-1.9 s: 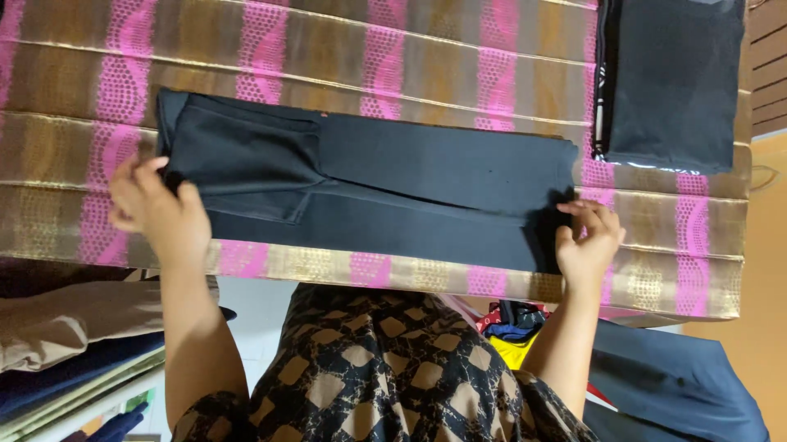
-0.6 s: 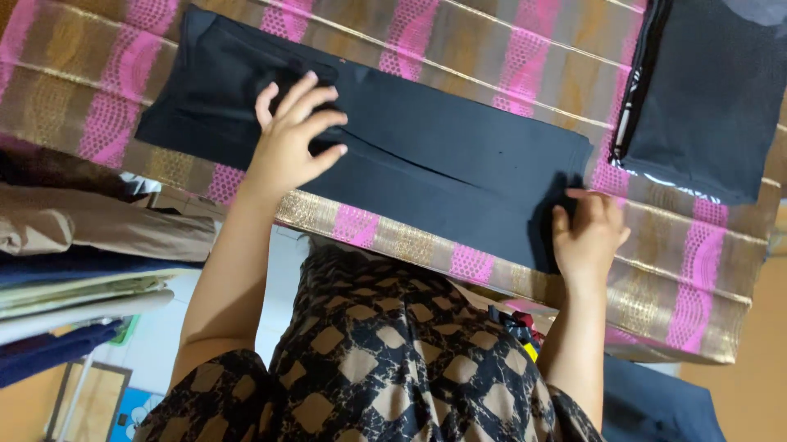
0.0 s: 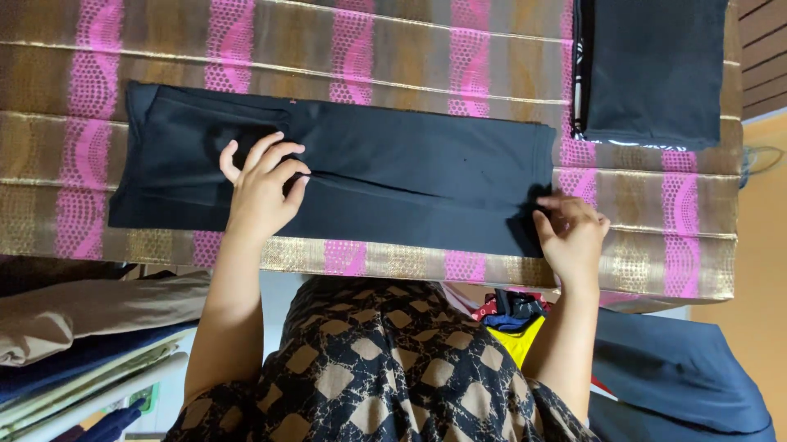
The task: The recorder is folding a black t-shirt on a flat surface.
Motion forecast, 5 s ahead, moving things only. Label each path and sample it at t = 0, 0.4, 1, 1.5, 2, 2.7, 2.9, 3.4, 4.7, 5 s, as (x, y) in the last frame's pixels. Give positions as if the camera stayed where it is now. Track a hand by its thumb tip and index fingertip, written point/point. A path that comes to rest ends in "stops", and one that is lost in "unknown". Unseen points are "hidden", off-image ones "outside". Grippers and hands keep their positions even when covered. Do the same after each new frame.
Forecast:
black t-shirt with red logo: (338, 172) (336, 168) (320, 162) (311, 164) (311, 162) (260, 159) (259, 161) (279, 155) (274, 135) (323, 141)
left hand: (303, 181)/(303, 177) (385, 194)/(388, 179) (467, 185)/(436, 140) (440, 201)/(452, 166) (358, 211)/(359, 171) (164, 177)/(159, 151) (155, 177)/(148, 150) (166, 176)/(143, 154) (224, 139)/(227, 113) (254, 131)/(260, 112)
right hand: (536, 218)/(536, 208) (526, 195)/(547, 197) (484, 166)/(473, 141) (486, 120)/(480, 105) (393, 94)/(377, 79) (201, 74)/(184, 61) (201, 86)/(187, 70) (192, 176)/(184, 163) (325, 146)/(313, 142) (430, 155)/(422, 119)

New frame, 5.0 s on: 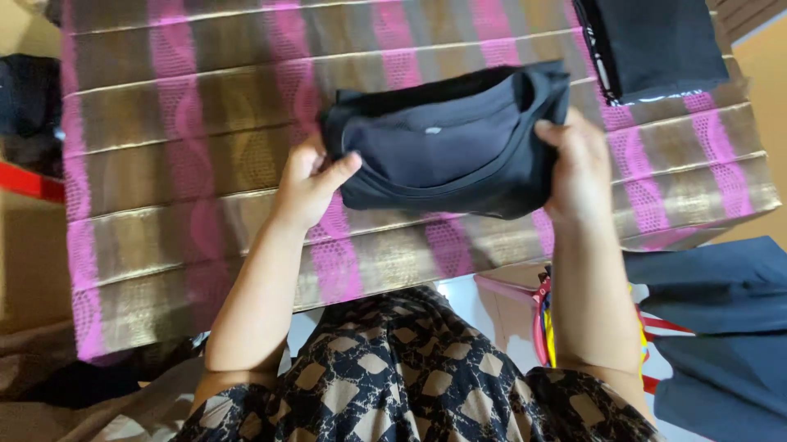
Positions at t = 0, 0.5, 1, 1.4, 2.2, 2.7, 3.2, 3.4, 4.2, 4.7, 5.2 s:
black t-shirt with red logo: (445, 147) (442, 152) (446, 140) (474, 155) (475, 158) (571, 115) (663, 16) (616, 17) (610, 18) (627, 10) (637, 5)
left hand: (357, 160)/(355, 141) (386, 91)/(368, 79) (397, 158)/(377, 137) (430, 191)/(414, 157) (426, 136)/(422, 95) (529, 95)/(532, 34) outside outside (572, 35)/(555, 8) (587, 89)/(576, 70) (605, 66)/(601, 40)
right hand: (543, 133)/(523, 102) (521, 58)/(519, 53) (493, 142)/(507, 139) (524, 133)/(533, 125) (517, 130)/(516, 93) (625, 97)/(629, 48) (722, 2)/outside outside (668, 22)/(679, 7) (678, 47)/(695, 41) (685, 34)/(707, 29)

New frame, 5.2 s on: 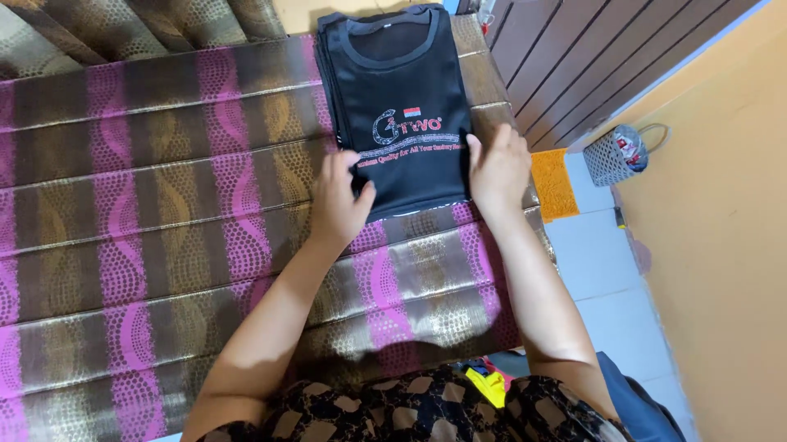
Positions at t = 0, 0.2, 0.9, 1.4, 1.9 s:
left hand: (368, 183)/(354, 157) (411, 140)/(403, 111) (412, 159)/(399, 111) (363, 271)/(357, 214) (304, 377)/(311, 318)
right hand: (470, 138)/(496, 131) (429, 119)/(438, 91) (459, 170)/(486, 140) (416, 295)/(463, 270) (327, 392)/(377, 376)

